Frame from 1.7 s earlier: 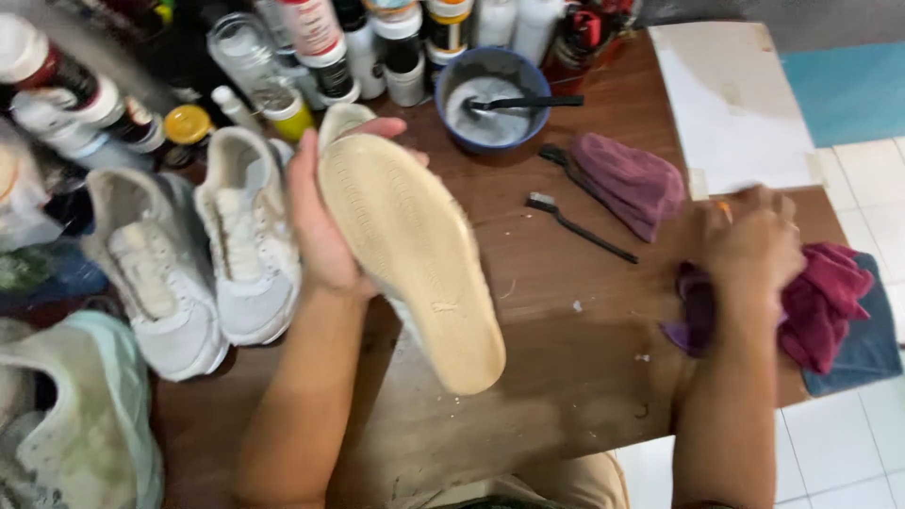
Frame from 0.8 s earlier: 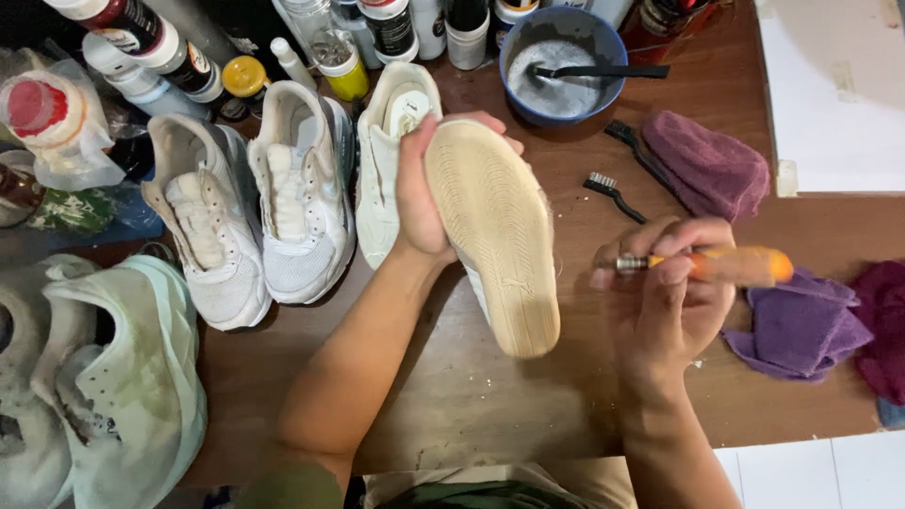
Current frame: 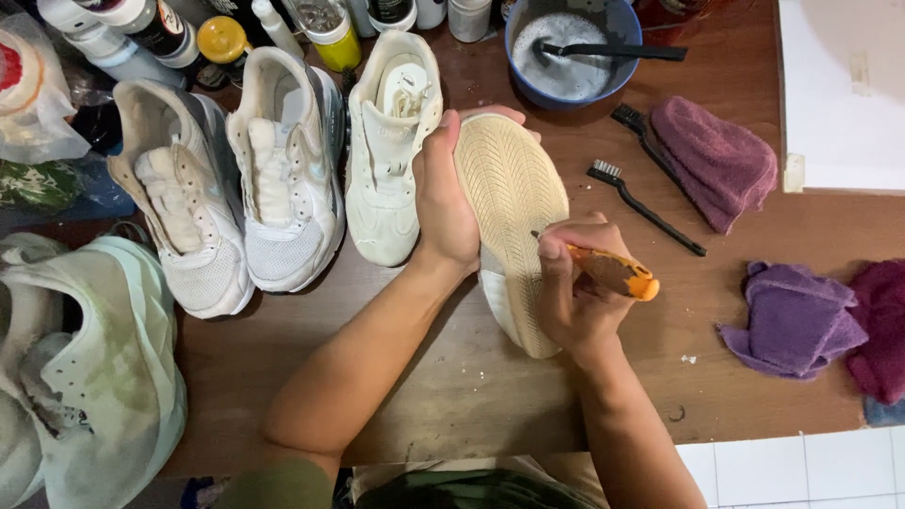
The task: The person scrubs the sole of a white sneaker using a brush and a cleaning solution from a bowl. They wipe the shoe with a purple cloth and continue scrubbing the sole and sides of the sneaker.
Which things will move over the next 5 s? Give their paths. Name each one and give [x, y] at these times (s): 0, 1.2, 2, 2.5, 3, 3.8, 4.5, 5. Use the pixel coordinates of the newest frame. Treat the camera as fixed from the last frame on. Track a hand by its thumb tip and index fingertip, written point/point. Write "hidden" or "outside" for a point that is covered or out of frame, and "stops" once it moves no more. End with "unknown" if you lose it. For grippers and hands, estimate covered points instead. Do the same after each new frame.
white sneaker with tan gum sole: [511, 230] [497, 241] [487, 250] [481, 250] [457, 262] [462, 278] [485, 302] [489, 298]
orange-handled screwdriver: [605, 267] hidden [792, 213] [804, 225] stops
black brush with white bristles: [645, 209] [645, 209] [645, 209] [622, 202] [594, 80] [620, 49] [615, 197] [607, 183]
left hand: [454, 108]/[507, 117] [457, 96]/[529, 131] [469, 100]/[529, 137] [468, 95]/[532, 142] [472, 109]/[507, 145] [509, 130]/[548, 196] [524, 175]/[537, 225] [526, 177]/[535, 231]
right hand: [548, 237]/[548, 246] [834, 242]/[834, 269] [805, 233]/[815, 219] [620, 214]/[639, 199] [612, 86]/[614, 75] [618, 46]/[625, 44] [576, 158]/[589, 201] [572, 154]/[588, 199]

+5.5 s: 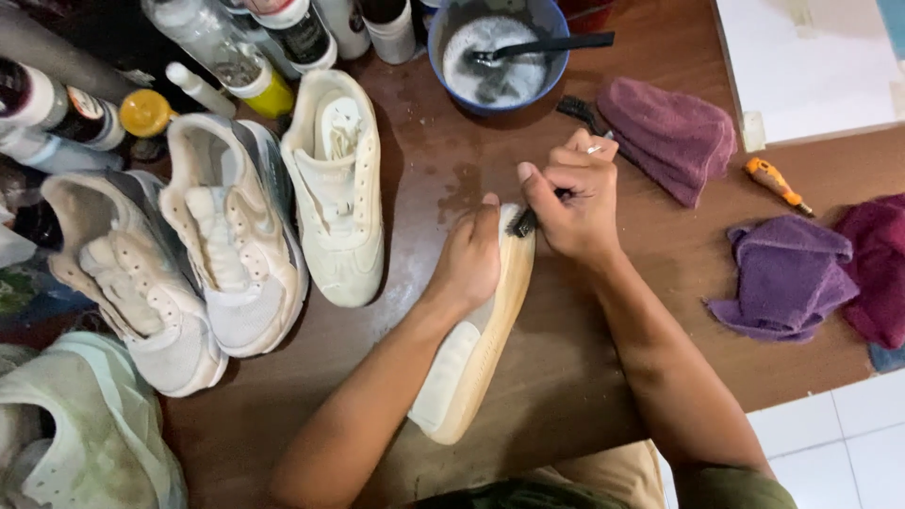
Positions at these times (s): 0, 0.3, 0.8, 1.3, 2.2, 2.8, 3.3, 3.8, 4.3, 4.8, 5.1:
black brush with white bristles: [560, 192] [569, 188] [548, 206] [541, 210] [555, 200] [526, 222] [520, 231] [524, 230] [524, 233] [520, 241] [534, 222]
left hand: [481, 196]/[512, 243] [484, 186]/[525, 233] [484, 189]/[517, 221] [473, 196]/[507, 209] [474, 187]/[503, 228] [464, 184]/[493, 223] [461, 186]/[494, 215] [457, 186]/[491, 210] stops
right hand: [528, 155]/[556, 199] [525, 162]/[552, 206] [509, 175]/[536, 216] [507, 174]/[537, 217] [513, 175]/[543, 217] [502, 190]/[529, 227] [496, 202]/[525, 241] [496, 205]/[526, 244] [499, 211]/[529, 245] [498, 222]/[529, 259] [505, 226]/[534, 256]

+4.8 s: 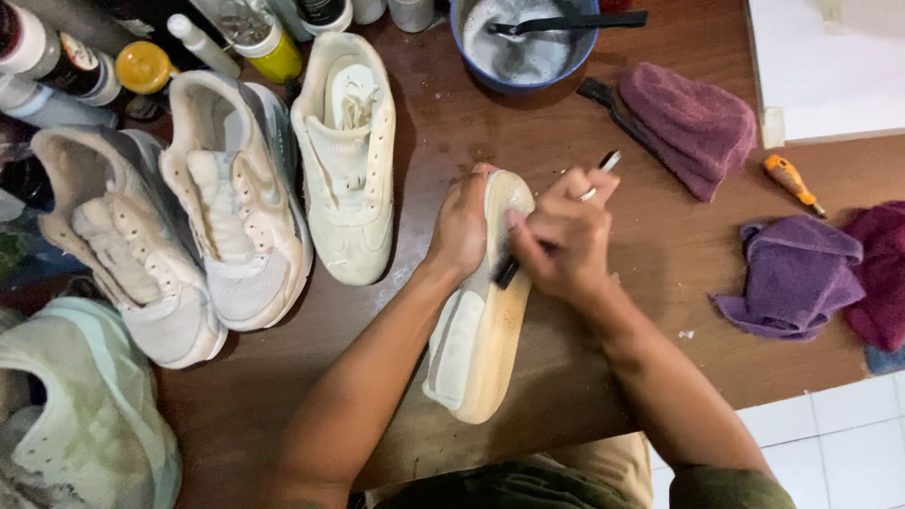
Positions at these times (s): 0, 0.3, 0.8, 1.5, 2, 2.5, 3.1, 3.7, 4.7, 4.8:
white sneaker with tan gum sole: [478, 304] [482, 299] [468, 313] [470, 314] [474, 319] [476, 320] [477, 320] [476, 325] [470, 317] [480, 316]
black brush with white bristles: [554, 225] [567, 206] [565, 194] [566, 185] [577, 164] [584, 151] [581, 160] [569, 174] [546, 226] [580, 179]
left hand: [469, 164]/[502, 194] [466, 164]/[499, 194] [501, 177]/[521, 216] [500, 176]/[509, 229] [512, 166]/[521, 222] [511, 182]/[515, 235] [519, 185]/[507, 223] [512, 179]/[521, 233] [507, 173]/[521, 226] [500, 178]/[516, 230]
right hand: [515, 206]/[543, 246] [520, 210]/[548, 242] [517, 204]/[554, 231] [527, 177]/[556, 204] [528, 159]/[570, 192] [536, 155]/[572, 189] [538, 159]/[568, 194] [522, 170]/[562, 202] [511, 223]/[538, 232] [526, 198]/[560, 221]

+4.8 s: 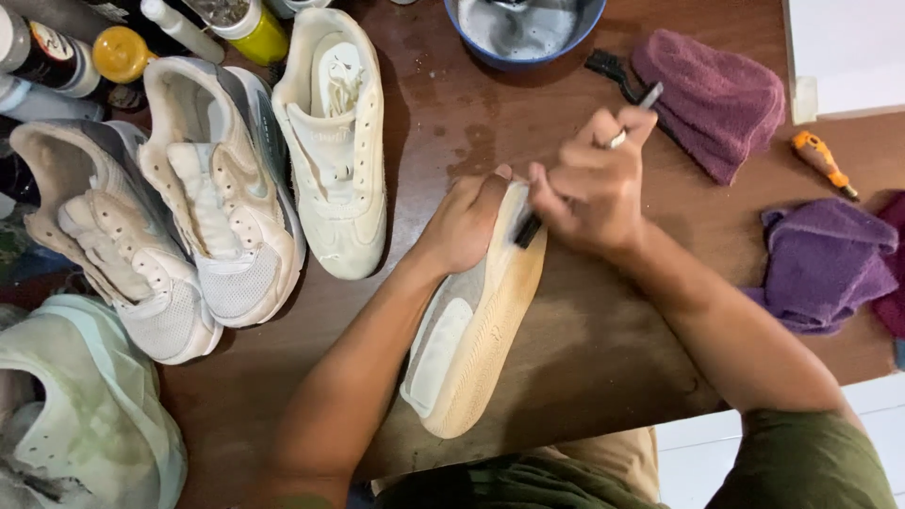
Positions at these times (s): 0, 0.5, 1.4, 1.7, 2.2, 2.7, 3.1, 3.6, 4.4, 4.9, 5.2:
black brush with white bristles: [585, 168] [561, 219] [580, 184] [584, 180] [603, 152] [609, 134] [579, 177] [603, 157] [544, 250] [610, 136] [598, 145]
left hand: [498, 167]/[515, 224] [499, 157]/[525, 208] [498, 152]/[519, 206] [492, 150]/[515, 205] [496, 151]/[521, 206] [501, 166]/[536, 202] [491, 154]/[521, 200] [488, 147]/[524, 192] [490, 155]/[528, 192] [503, 173]/[526, 213] [505, 174]/[523, 213]
right hand: [527, 188]/[563, 213] [511, 215]/[551, 242] [521, 199]/[559, 223] [529, 201]/[559, 227] [543, 168]/[570, 191] [557, 145]/[580, 178] [535, 173]/[568, 202] [539, 174]/[576, 185] [527, 201]/[551, 206] [554, 137]/[584, 177] [548, 142]/[580, 182]

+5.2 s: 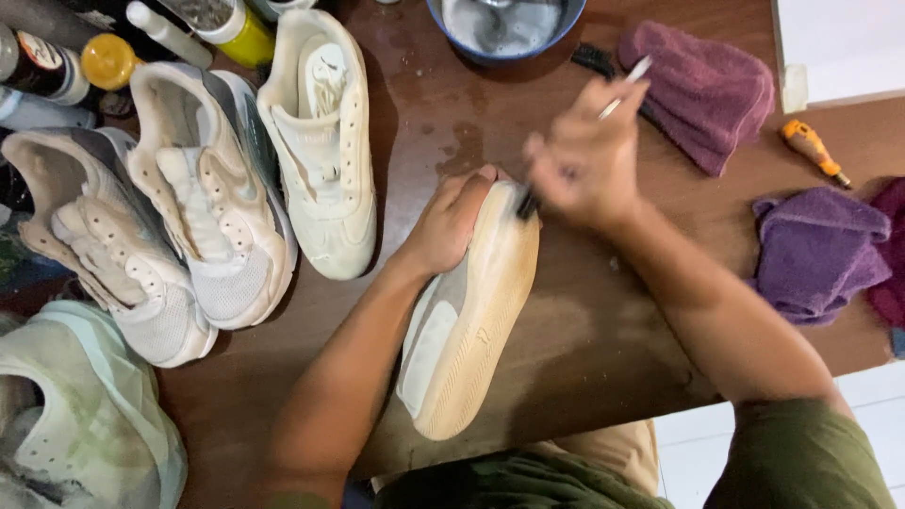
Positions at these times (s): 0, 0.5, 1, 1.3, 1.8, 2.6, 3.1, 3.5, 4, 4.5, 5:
white sneaker with tan gum sole: [471, 314] [469, 315] [469, 315] [467, 311] [467, 311] [468, 305] [459, 309] [470, 304] [470, 309] [460, 312] [469, 286]
black brush with white bristles: [583, 139] [581, 132] [580, 131] [568, 145] [573, 161] [579, 161] [546, 234] [594, 122] [571, 147] [534, 214] [727, 23]
mauve purple cloth: [701, 95] [701, 95] [701, 95] [701, 95] [701, 95] [701, 95] [701, 95] [701, 95] [701, 95] [701, 95] [683, 85]
left hand: [490, 170]/[510, 209] [493, 169]/[518, 214] [491, 169]/[516, 205] [490, 168]/[509, 211] [488, 157]/[514, 202] [482, 160]/[513, 195] [476, 151]/[512, 189] [485, 164]/[511, 199] [483, 169]/[498, 204] [480, 158]/[503, 197] [466, 136]/[512, 171]
right hand: [533, 137]/[566, 176] [532, 129]/[568, 168] [530, 125]/[567, 167] [529, 138]/[556, 174] [529, 146]/[561, 172] [529, 174]/[559, 210] [513, 206]/[544, 224] [540, 131]/[569, 158] [522, 146]/[557, 185] [518, 193]/[548, 196] [651, 70]/[697, 12]

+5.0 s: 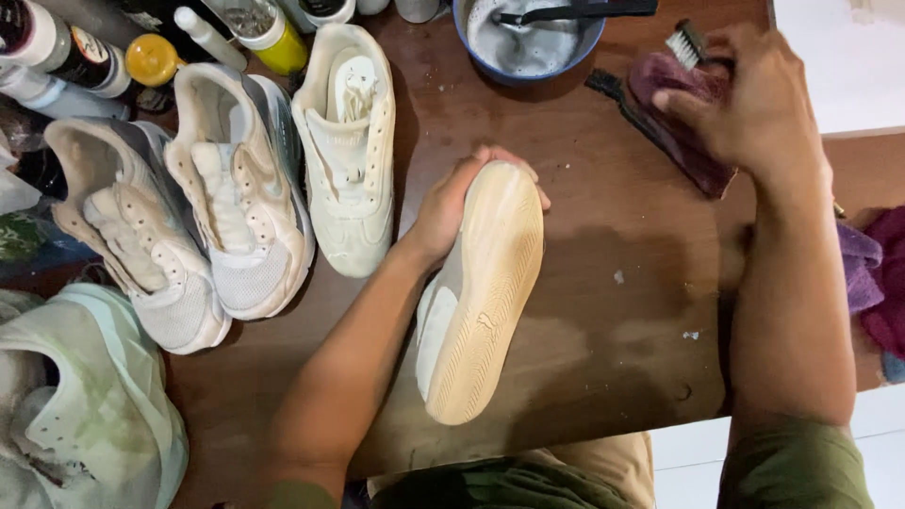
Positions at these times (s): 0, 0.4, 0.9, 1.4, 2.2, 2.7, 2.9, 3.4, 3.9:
white sneaker with tan gum sole: [482, 291] [466, 267] [471, 244] [479, 239] [429, 220] [411, 210] [404, 208] [411, 222] [428, 255]
black brush with white bristles: [730, 62] [800, 54] [572, 310] [549, 305] [546, 289] [517, 304] [550, 316] [760, 122] [619, 62]
mauve purple cloth: [689, 116] [724, 80] [503, 241] [466, 277] [440, 288] [435, 277] [522, 335] [692, 164] hidden
left hand: [487, 150]/[528, 185] [400, 124]/[483, 145] [420, 161]/[504, 136] [404, 154]/[513, 130] [323, 78]/[443, 102] [301, 61]/[419, 87] [287, 56]/[404, 81] [282, 78]/[430, 106] [453, 265]/[481, 171]
right hand: [658, 101]/[702, 51] [794, 67]/[788, 33] [535, 241]/[566, 111] [487, 273]/[462, 256] [457, 289]/[430, 256] [456, 284]/[413, 270] [534, 315]/[477, 311] [711, 104]/[744, 116] [593, 80]/[620, 67]

